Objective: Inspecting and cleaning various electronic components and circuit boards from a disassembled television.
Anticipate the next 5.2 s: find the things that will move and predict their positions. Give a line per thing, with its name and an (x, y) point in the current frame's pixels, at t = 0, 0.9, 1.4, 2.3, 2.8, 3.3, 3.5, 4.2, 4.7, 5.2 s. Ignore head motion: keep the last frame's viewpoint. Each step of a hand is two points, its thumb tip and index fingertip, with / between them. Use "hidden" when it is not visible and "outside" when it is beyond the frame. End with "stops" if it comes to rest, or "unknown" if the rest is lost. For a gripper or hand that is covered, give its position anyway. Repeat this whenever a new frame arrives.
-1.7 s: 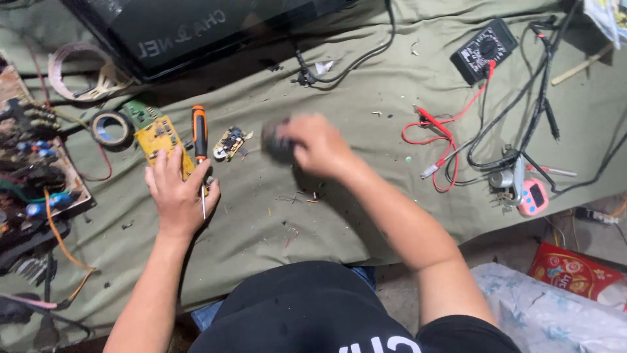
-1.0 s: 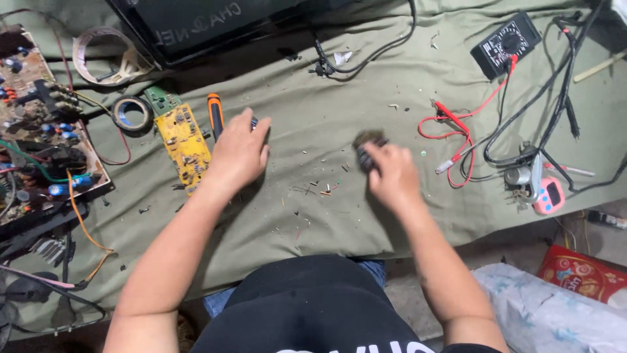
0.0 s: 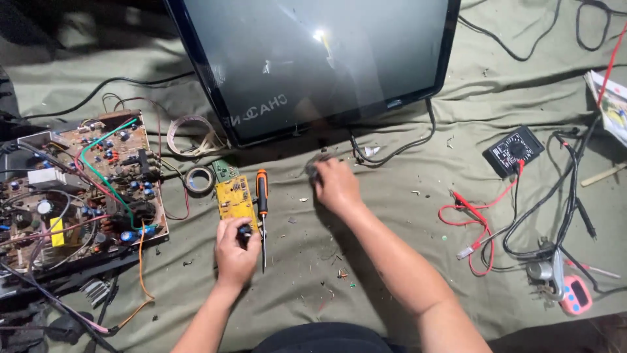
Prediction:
dark knitted rag: (317, 169) (288, 182) (326, 190) (276, 199) (277, 218) (287, 194) (280, 216) (389, 216) (352, 241) (249, 297)
yellow circuit board: (236, 205) (237, 207) (238, 205) (219, 197) (221, 205) stops
orange and black screwdriver: (263, 211) (264, 211) hidden hidden hidden hidden hidden hidden (245, 260) (245, 260)
small green circuit board: (244, 233) hidden hidden hidden (219, 254) stops
long green circuit board: (225, 172) (225, 172) (253, 206) (234, 212) hidden hidden hidden (249, 195) stops
left hand: (258, 234)/(251, 219) (262, 244)/(257, 222) (250, 240)/(248, 217) (257, 236)/(234, 203) (284, 182)/(279, 174) (281, 178)/(277, 180) (271, 174)/(271, 175) (293, 206)/(294, 185) (314, 285)/(298, 243) (229, 342)/(219, 320)
right hand: (318, 183)/(315, 166) (296, 195)/(283, 182) (327, 203)/(321, 184) (290, 204)/(274, 190) (296, 218)/(282, 208) (294, 200)/(284, 186) (299, 220)/(286, 212) (398, 230)/(389, 207) (362, 248)/(351, 231) (261, 310)/(240, 290)

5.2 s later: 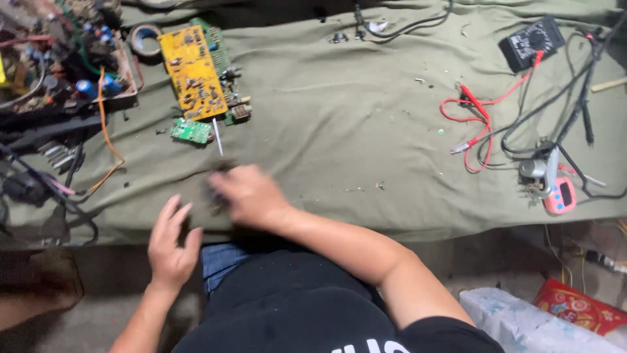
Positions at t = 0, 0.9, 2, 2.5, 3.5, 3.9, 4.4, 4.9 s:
dark knitted rag: (221, 184) (306, 129) (326, 152) (292, 141) (356, 105) stops
red multimeter probe with lead: (474, 102) (474, 102) (474, 102) (474, 102) (474, 102) (474, 102) (483, 108) (581, 94)
small black and silver components: (338, 38) (338, 38) (338, 38) (338, 38) hidden hidden (335, 44) (272, 95)
left hand: (201, 227)/(190, 205) (235, 213)/(228, 197) outside (267, 138)/(262, 111) (361, 47)/(357, 26) (369, 46)/(370, 34) (341, 30)/(338, 22) (265, 90)/(275, 83)
right hand: (236, 202)/(213, 179) (304, 145)/(301, 125) (262, 153)/(258, 135) (315, 162)/(303, 154) (422, 101)/(433, 86) (417, 108)/(420, 100) (485, 121)/(484, 113) outside

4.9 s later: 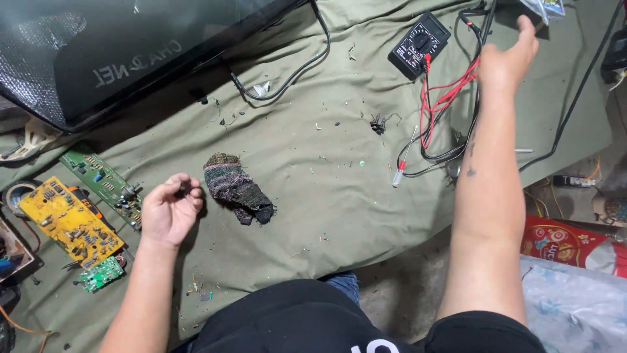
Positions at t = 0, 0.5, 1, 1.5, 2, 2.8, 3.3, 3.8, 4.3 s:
dark knitted rag: (237, 187) (237, 187) (237, 187) (210, 190) (291, 160) (204, 131) (260, 152) (352, 172) (342, 172)
red multimeter probe with lead: (460, 83) (433, 87) stops
left hand: (174, 186)/(182, 177) (173, 180)/(187, 175) (176, 180)/(190, 177) (180, 182)/(191, 183) (230, 182)/(233, 174) (252, 199)/(245, 200) (257, 195)/(250, 191) (236, 120)/(222, 107) (215, 99)/(205, 100)
right hand: (496, 51)/(522, 19) (341, 175)/(345, 156) (314, 174)/(342, 142) (230, 206)/(219, 192) (296, 177)/(291, 162) (208, 153)/(201, 129) (269, 165)/(266, 155) (352, 173)/(354, 162) (350, 184)/(344, 181)

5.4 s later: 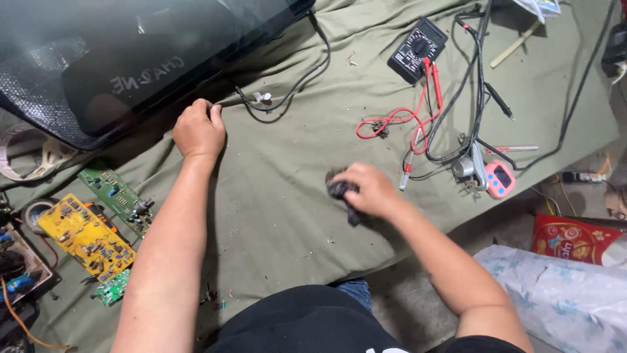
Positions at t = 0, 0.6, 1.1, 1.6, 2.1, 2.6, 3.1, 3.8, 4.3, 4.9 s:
dark knitted rag: (342, 190) (321, 209) (238, 212) (238, 237) (259, 195) (261, 196) stops
small green circuit board: (113, 288) (113, 288) (113, 288) (105, 279) (100, 275) (105, 296) (46, 240) outside stops
long green circuit board: (117, 200) (117, 200) (117, 200) (117, 200) (117, 200) (117, 200) (117, 200) (117, 200) (117, 200) (135, 197)
left hand: (219, 108)/(209, 111) (200, 165)/(201, 168) (108, 315)/(111, 307) (125, 279)/(94, 274) (96, 270)/(93, 272) (144, 288)/(112, 276) (89, 229)/(62, 223) (3, 133)/outside (168, 238)/(160, 214) (191, 240)/(176, 228)
right hand: (347, 195)/(336, 182) (325, 220)/(314, 204) (238, 233)/(229, 202) (253, 239)/(228, 232) (258, 214)/(254, 185) (257, 223)/(251, 206) stops

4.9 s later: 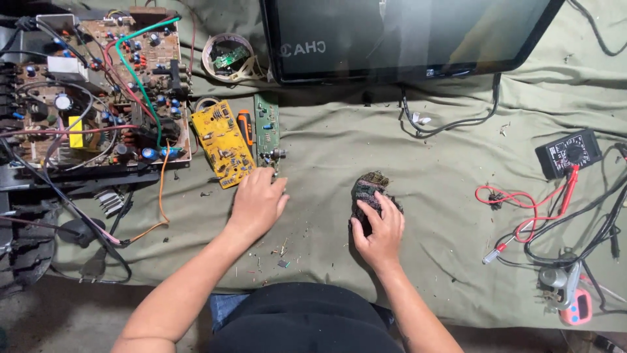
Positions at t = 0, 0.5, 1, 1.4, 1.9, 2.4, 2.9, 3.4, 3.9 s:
yellow circuit board: (224, 143) (224, 143) (224, 143) (224, 143) (221, 142) (233, 141) (223, 73) (210, 55) (210, 55)
long green circuit board: (267, 137) (257, 144) (228, 31) (246, 36) (242, 46) stops
left hand: (285, 198)/(282, 181) (223, 165)/(214, 164) (236, 82)/(229, 79) (262, 91)/(253, 83) (241, 179)/(220, 159) (240, 154)/(184, 129) (207, 89)/(186, 64) (217, 88)/(186, 55) (262, 148)/(253, 122)

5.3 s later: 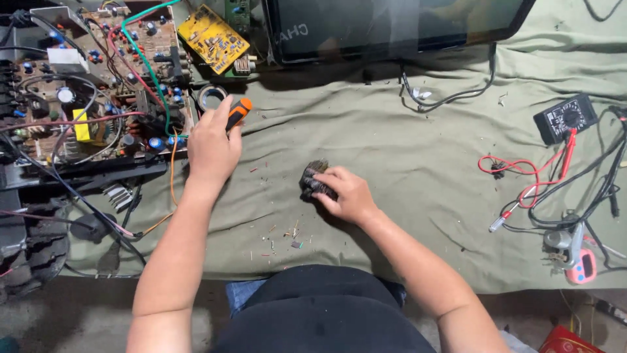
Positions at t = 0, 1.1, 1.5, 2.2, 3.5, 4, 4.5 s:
dark knitted rag: (316, 181) (322, 173) (334, 135) (356, 151) (387, 188) stops
orange and black screwdriver: (231, 121) (247, 56) stops
left hand: (238, 127)/(230, 97) (242, 102)/(240, 62) (284, 260)/(281, 245) (269, 262)/(271, 257) (177, 175)/(177, 165) (187, 173)/(188, 174) (190, 176)/(187, 164)
right hand: (316, 196)/(316, 179) (317, 190)/(322, 165) (334, 142)/(333, 126) (347, 162)/(357, 135) (379, 202)/(388, 181) stops

